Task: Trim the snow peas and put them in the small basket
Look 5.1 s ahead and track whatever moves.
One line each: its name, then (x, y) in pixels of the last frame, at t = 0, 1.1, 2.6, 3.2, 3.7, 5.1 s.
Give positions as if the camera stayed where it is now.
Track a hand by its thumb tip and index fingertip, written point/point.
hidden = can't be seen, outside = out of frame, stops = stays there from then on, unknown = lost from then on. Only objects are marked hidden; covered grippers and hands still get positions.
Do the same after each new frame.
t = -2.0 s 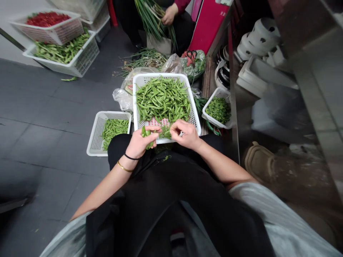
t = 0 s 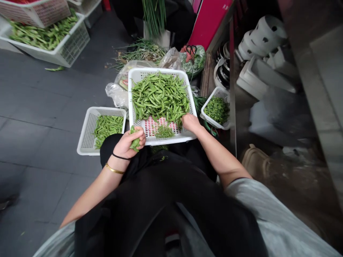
handful of snow peas: (135, 141) (148, 147) hidden hidden hidden hidden
handful of snow peas: hidden hidden hidden (166, 142) (155, 147) (137, 138)
left hand: (143, 133)/(141, 133) (157, 139)/(153, 141) unknown
right hand: (182, 120)/(183, 122) (163, 135)/(165, 138) (167, 110)/(169, 107) (168, 144)/(168, 145) (162, 154)/(164, 150) (166, 144)/(164, 146)

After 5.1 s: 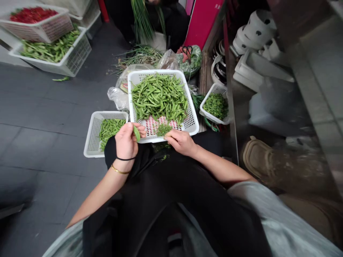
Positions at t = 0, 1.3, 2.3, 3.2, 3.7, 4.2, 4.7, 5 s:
handful of snow peas: (137, 133) (158, 145) (153, 148) (133, 138) (139, 135) (152, 140) (155, 145) (157, 147)
left hand: (136, 124)/(142, 127) (163, 143)/(160, 147) (162, 145)/(164, 144) (138, 130)/(140, 136) (152, 132)/(152, 134) (159, 140)/(158, 141) (161, 142)/(160, 140) (162, 143)/(161, 142)
right hand: (165, 139)/(164, 141) (164, 152)/(168, 153) (178, 130)/(177, 134) (172, 148)/(171, 145) (163, 109)/(165, 112) (164, 145)/(166, 144) (166, 148)/(169, 148) (164, 155)/(166, 159)

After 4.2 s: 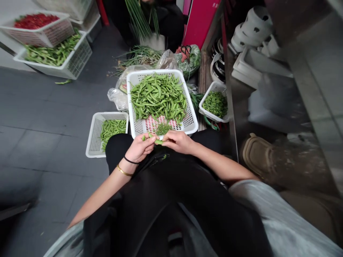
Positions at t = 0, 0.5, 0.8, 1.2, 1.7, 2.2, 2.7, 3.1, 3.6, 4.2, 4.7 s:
handful of snow peas: (150, 138) (153, 143) (155, 145) (150, 150) (152, 145) (125, 132) (153, 125) (136, 131) (143, 137) (144, 133) (152, 133)
left hand: (157, 138)/(156, 139) (159, 140)/(159, 139) (160, 142)/(160, 140) (156, 148)/(161, 148) (153, 135)/(157, 139) (127, 120)/(130, 129) (161, 131)/(159, 131) (143, 128)/(144, 126) (147, 127)/(150, 138) (155, 130)/(157, 134) (162, 129)/(159, 134)
right hand: (162, 143)/(164, 143) (164, 146)/(167, 146) (162, 153)/(165, 156) (175, 136)/(173, 130) (165, 137)/(164, 142) (163, 132)/(164, 135) (159, 110)/(160, 117) (179, 118)/(178, 116) (184, 111)/(184, 111) (182, 115)/(182, 116) (165, 137)/(168, 137)

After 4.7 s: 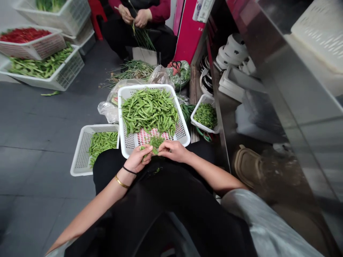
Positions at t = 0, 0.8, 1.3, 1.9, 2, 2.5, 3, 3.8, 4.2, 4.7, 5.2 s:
handful of snow peas: (144, 151) (150, 164) (134, 151) (132, 153) (139, 153) (144, 172) (129, 165) (137, 157) (116, 151) (135, 158) (138, 164)
left hand: (154, 148)/(151, 151) (158, 164)/(157, 165) (132, 144)/(136, 146) (143, 148)/(143, 147) (149, 148)/(147, 146) (153, 165)/(156, 168) (138, 156)/(139, 155) (147, 158)/(144, 156) (114, 141)/(117, 143) (144, 148)/(146, 149) (149, 160)/(149, 154)
right hand: (157, 156)/(160, 155) (162, 159)/(164, 158) (156, 148)/(154, 153) (166, 132)/(166, 131) (161, 142)/(162, 139) (155, 159)/(157, 161) (168, 152)/(168, 150) (151, 154)/(154, 158) (162, 138)/(161, 132) (160, 142)/(163, 141) (150, 179)/(147, 172)

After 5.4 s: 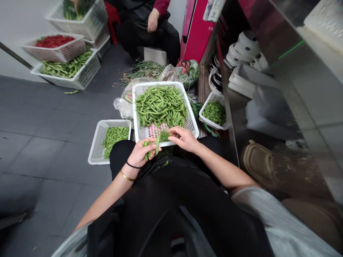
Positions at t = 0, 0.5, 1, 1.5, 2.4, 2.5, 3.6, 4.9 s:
handful of snow peas: (148, 149) (155, 152) (145, 142) (143, 142) (152, 144) (155, 146) (155, 150) (145, 146)
left hand: (159, 146)/(159, 141) (161, 146)/(161, 146) (154, 142)/(151, 138) (150, 135)/(148, 137) (160, 135)/(161, 139) (163, 136)/(162, 139) (167, 153)/(163, 154) (156, 139)/(151, 143)
right hand: (168, 140)/(166, 136) (165, 138)/(167, 141) (164, 143)/(166, 142) (165, 140)/(168, 145) (174, 130)/(176, 131) (167, 141)/(169, 143) (163, 148)/(164, 150) (173, 119)/(177, 113)

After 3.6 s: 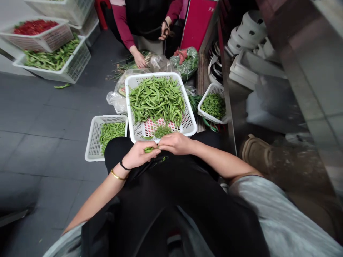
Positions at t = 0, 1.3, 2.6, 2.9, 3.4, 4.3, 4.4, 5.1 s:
handful of snow peas: (150, 149) (139, 145) (146, 136) (144, 139) (147, 145) (151, 150) (154, 150) (154, 158)
left hand: (162, 152)/(158, 153) (150, 137)/(145, 141) (153, 126)/(154, 128) (152, 130)/(150, 133) (156, 138)/(154, 139) (162, 151)/(163, 148) (162, 155)/(163, 151) (158, 168)/(162, 165)
right hand: (157, 147)/(159, 148) (170, 114)/(174, 107) (158, 127)/(154, 125) (159, 139)/(159, 139) (165, 141)/(165, 141) (162, 145)/(166, 145) (161, 147)/(166, 149) (163, 160)/(169, 162)

